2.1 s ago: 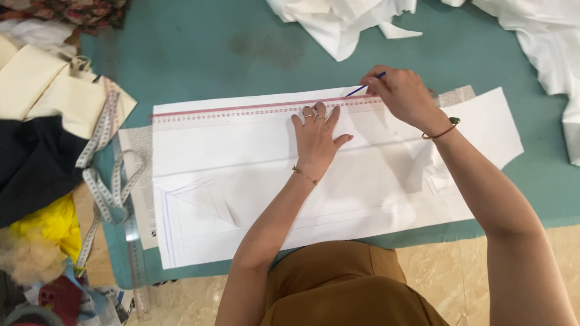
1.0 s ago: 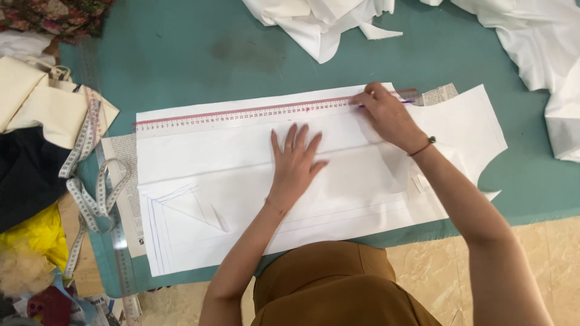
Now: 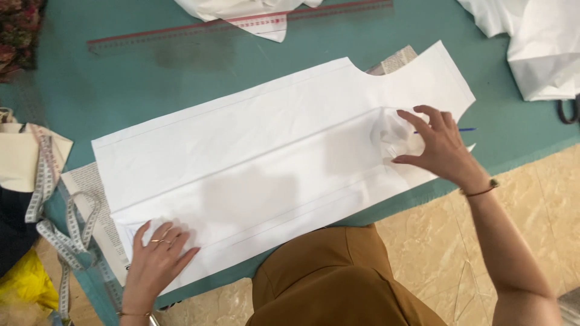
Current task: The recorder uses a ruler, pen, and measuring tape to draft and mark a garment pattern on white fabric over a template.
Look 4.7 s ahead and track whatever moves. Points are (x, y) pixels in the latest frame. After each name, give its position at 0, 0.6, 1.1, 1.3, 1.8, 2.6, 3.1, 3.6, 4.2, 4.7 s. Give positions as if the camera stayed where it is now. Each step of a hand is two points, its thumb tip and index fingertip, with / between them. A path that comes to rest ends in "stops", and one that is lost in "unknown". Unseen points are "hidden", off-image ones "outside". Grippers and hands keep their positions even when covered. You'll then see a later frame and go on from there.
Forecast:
blue pen: (446, 130) (459, 95) (427, 127) (434, 138) (489, 89) (507, 177) (550, 151) (544, 186) (437, 99) (466, 91)
white cut fabric piece with blue markings: (290, 172) (286, 174) (291, 169) (290, 170) (290, 166) (321, 187) (355, 196) (321, 195) (297, 189) (297, 198)
left hand: (195, 250)/(185, 237) (120, 200)/(116, 200) (114, 175)/(102, 172) (163, 170)/(134, 162) (228, 166)/(208, 149) (317, 110)/(332, 90) (293, 192)/(277, 176) (304, 213)/(316, 189) (275, 147)/(267, 145) (313, 161)/(294, 139)
right hand: (393, 159)/(399, 115) (423, 99)/(418, 98) (384, 134)/(393, 111) (399, 143)/(401, 123) (469, 79)/(481, 65) (498, 191)/(501, 188) (549, 142)/(545, 142) (554, 186)/(546, 182) (435, 104)/(440, 98) (441, 96)/(452, 82)

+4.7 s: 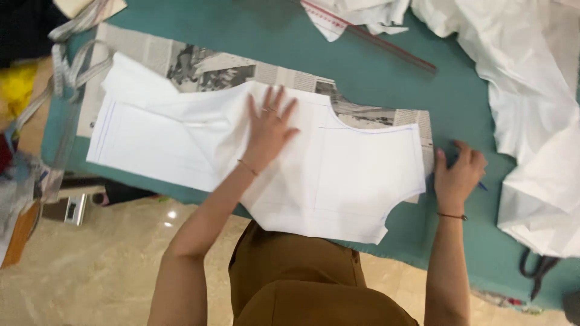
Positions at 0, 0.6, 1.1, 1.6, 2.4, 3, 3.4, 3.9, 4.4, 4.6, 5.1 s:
blue pen: (464, 170) (478, 156) (516, 158) stops
white cut fabric piece with blue markings: (267, 163) (260, 169) (287, 155) stops
white measuring tape: (69, 68) (69, 68) (90, 75) (263, 152) (521, 166) (553, 173) (554, 179) (545, 176) stops
left hand: (299, 134)/(296, 104) (252, 140)/(247, 121) (85, 101)/(66, 91) (293, 174)/(290, 160) (345, 145)/(342, 143) (390, 210)/(390, 198) (377, 156)/(380, 140) (374, 145)/(375, 123) (375, 142)/(380, 120) stops
right hand: (438, 154)/(455, 147) (442, 164)/(460, 151) (398, 173)/(412, 162) (279, 175)/(287, 144) outside (411, 133)/(416, 118) (403, 131)/(412, 120) (381, 129)/(385, 130) (383, 126)/(385, 122) stops

